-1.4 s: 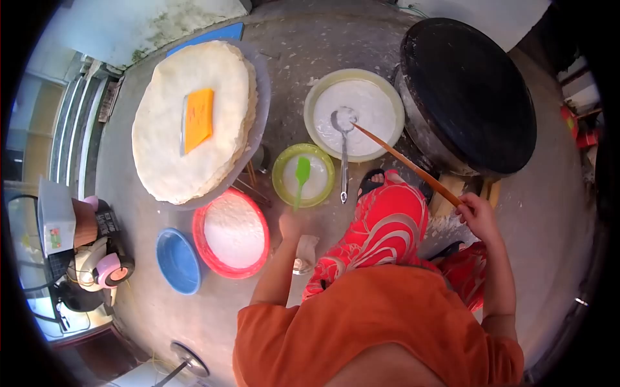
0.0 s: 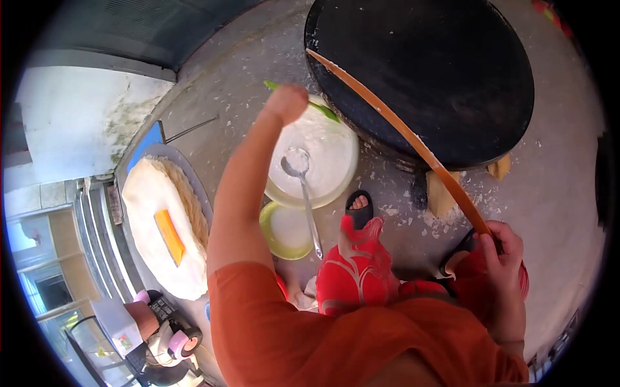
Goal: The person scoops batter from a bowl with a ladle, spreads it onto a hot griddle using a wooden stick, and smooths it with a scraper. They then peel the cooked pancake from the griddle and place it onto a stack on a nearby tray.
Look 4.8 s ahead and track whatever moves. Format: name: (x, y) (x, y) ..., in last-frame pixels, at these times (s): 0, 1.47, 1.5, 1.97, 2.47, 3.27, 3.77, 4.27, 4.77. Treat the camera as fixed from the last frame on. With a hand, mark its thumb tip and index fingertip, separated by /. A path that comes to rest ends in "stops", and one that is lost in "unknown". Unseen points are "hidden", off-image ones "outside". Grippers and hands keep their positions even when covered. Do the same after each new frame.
long wooden spreading stick: (409, 135) (418, 190) (418, 190) (403, 183) (396, 179) (389, 180) (388, 171) (382, 188) (382, 199)
green silicone spatula: (310, 104) (275, 214) (275, 212) (309, 187) (341, 173) (292, 223) (254, 200) (263, 250) (284, 261)
metal ladle: (305, 193) (305, 193) (305, 193) (305, 193) (305, 193) (305, 193) (275, 195) stops
left hand: (298, 102)/(297, 102) (275, 217)/(274, 214) (275, 216)/(275, 213) (308, 190)/(307, 189) (345, 185)/(344, 186) (292, 218)/(295, 215) (252, 196)/(258, 195) (285, 216)/(301, 220) (294, 255)/(293, 251)
right hand: (486, 236)/(484, 227) (488, 266)/(490, 257) (488, 266)/(489, 257) (477, 256)/(478, 247) (470, 251)/(470, 242) (459, 241)/(458, 234) (456, 231)/(455, 224) (456, 243)/(456, 234) (458, 253)/(458, 245)

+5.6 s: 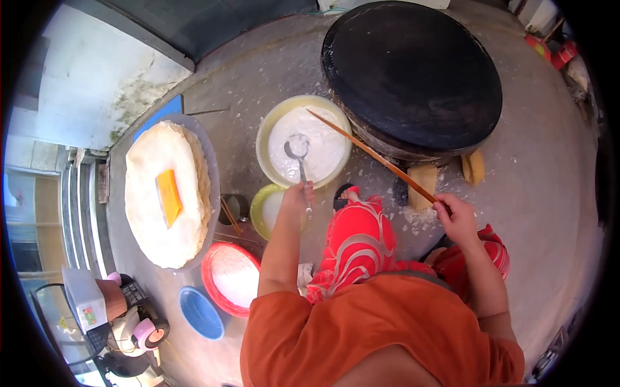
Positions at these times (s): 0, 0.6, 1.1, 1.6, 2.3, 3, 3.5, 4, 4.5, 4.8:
long wooden spreading stick: (379, 158) (382, 162) (385, 162) (388, 162) (385, 158) (393, 155) (388, 160) (388, 150) (388, 142) (390, 143)
metal ladle: (302, 172) (298, 170) (298, 150) (312, 179) (301, 171) (305, 170) (294, 180) (305, 177) (268, 167) (295, 167)
left hand: (300, 180)/(309, 182) (294, 190)/(292, 191) (298, 174)/(297, 177) (305, 194)/(308, 197) (291, 197)/(290, 198) (295, 187)/(292, 189) (295, 202)/(293, 203) (299, 191)/(308, 191) (259, 201)/(273, 196) (293, 197)/(291, 193)

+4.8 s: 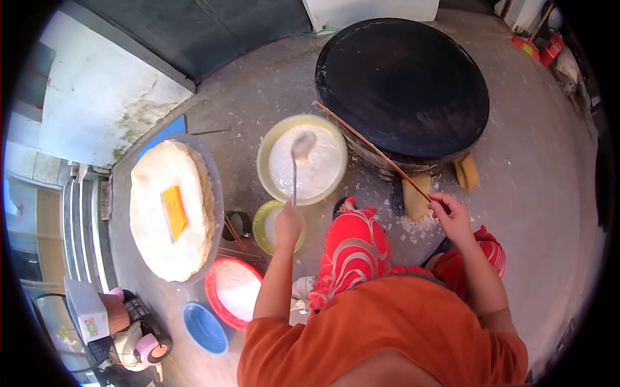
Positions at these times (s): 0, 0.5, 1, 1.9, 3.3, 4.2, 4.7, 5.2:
long wooden spreading stick: (380, 154) (377, 157) (377, 154) (404, 136) (378, 106) (370, 65) (365, 81) (386, 50)
metal ladle: (294, 182) (291, 187) (308, 194) (284, 138) (323, 46) (308, 168) (312, 170) (314, 171)
left hand: (293, 210)/(291, 207) (288, 213)/(287, 213) (302, 204)/(311, 206) (276, 161)/(291, 154) (319, 55)/(333, 53) (306, 184)/(317, 174) (311, 187)/(320, 178) (312, 187)/(321, 178)
right hand: (434, 204)/(431, 197) (433, 206)/(430, 198) (430, 207)/(429, 196) (451, 195)/(450, 179) (426, 134)/(414, 118) (406, 99)/(398, 83) (400, 99)/(392, 87) (405, 80)/(400, 66)

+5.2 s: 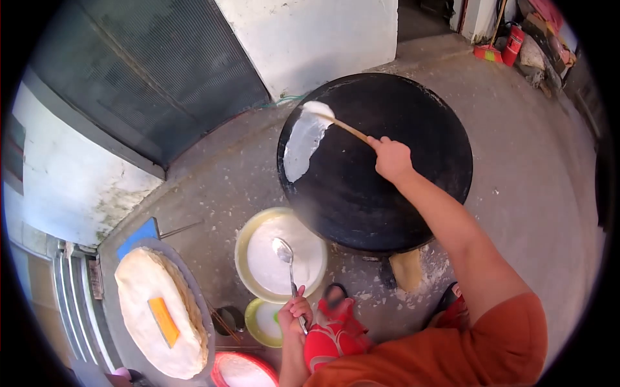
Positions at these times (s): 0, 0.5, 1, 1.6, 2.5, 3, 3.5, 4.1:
long wooden spreading stick: (351, 130) (339, 149) (380, 117) (374, 132) (420, 126) (437, 140) (440, 122) (412, 130)
metal ladle: (293, 282) (292, 279) (292, 280) (292, 280) (290, 280) (286, 285) (274, 299) (293, 295)
left hand: (294, 297)/(301, 287) (294, 296)/(300, 286) (292, 296)/(300, 286) (294, 296)/(300, 287) (292, 295)/(298, 286) (288, 298)/(294, 289) (278, 318)/(280, 316) (293, 312)/(305, 302)
right hand: (377, 162)/(368, 146) (370, 172)/(361, 153) (401, 158)/(396, 138) (402, 167)/(400, 146) (424, 173)/(431, 146) (454, 174)/(454, 158) (458, 140)/(451, 133) (439, 150)/(433, 145)

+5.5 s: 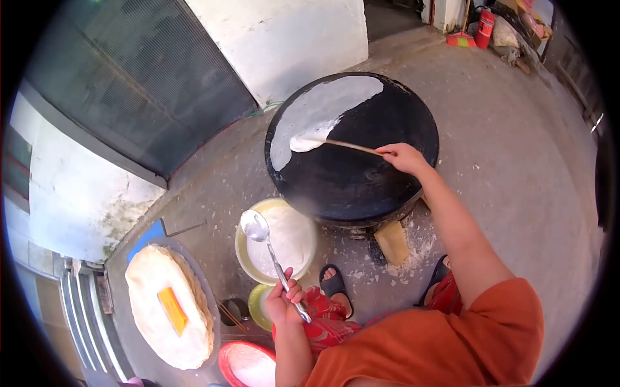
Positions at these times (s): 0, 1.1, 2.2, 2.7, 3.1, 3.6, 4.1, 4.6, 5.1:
long wooden spreading stick: (353, 146) (340, 210) (314, 209) (318, 226) (325, 227) (374, 212) (403, 197) (403, 201) (415, 195)
metal ladle: (276, 263) (273, 271) (264, 280) (267, 282) (272, 281) (281, 277) (288, 273) (294, 267) (301, 259)
left hand: (278, 281)/(289, 270) (275, 288)/(286, 278) (267, 298)/(279, 288) (269, 297)/(281, 287) (274, 294)/(285, 285) (281, 291)/(294, 282) (288, 287)/(300, 278) (293, 282)/(305, 271) (299, 274)/(312, 263)
right hand: (382, 158)/(376, 154) (379, 234)/(374, 225) (321, 250)/(324, 224) (329, 266)/(333, 240) (345, 263)/(347, 238) (387, 250)/(383, 227) (414, 237)/(413, 218) (424, 230)/(419, 213) (449, 211)/(440, 195)

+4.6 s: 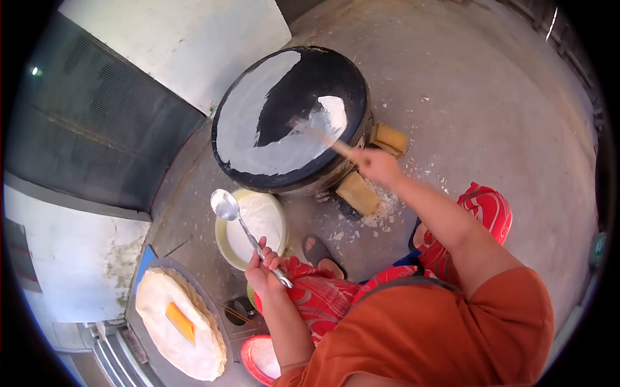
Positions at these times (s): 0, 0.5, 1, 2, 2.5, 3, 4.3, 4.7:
long wooden spreading stick: (337, 146) (350, 137) (366, 101) (330, 50) (340, 66) (317, 77) (285, 127) (292, 149)
metal ladle: (250, 237) (254, 227) (255, 218) (253, 204) (252, 210) (249, 222) (248, 229) (248, 231)
left hand: (254, 252)/(262, 238) (257, 243)/(265, 229) (259, 232)/(266, 219) (256, 219)/(263, 206) (254, 227)/(263, 213) (254, 236)/(261, 223) (253, 244)/(260, 231) (253, 244)/(261, 232)
right hand: (371, 167)/(358, 152) (393, 141)/(377, 128) (399, 107)/(384, 99) (352, 56)/(337, 51) (349, 70)/(345, 69) (342, 81)/(338, 80) (313, 123)/(307, 122) (317, 152)/(302, 143)

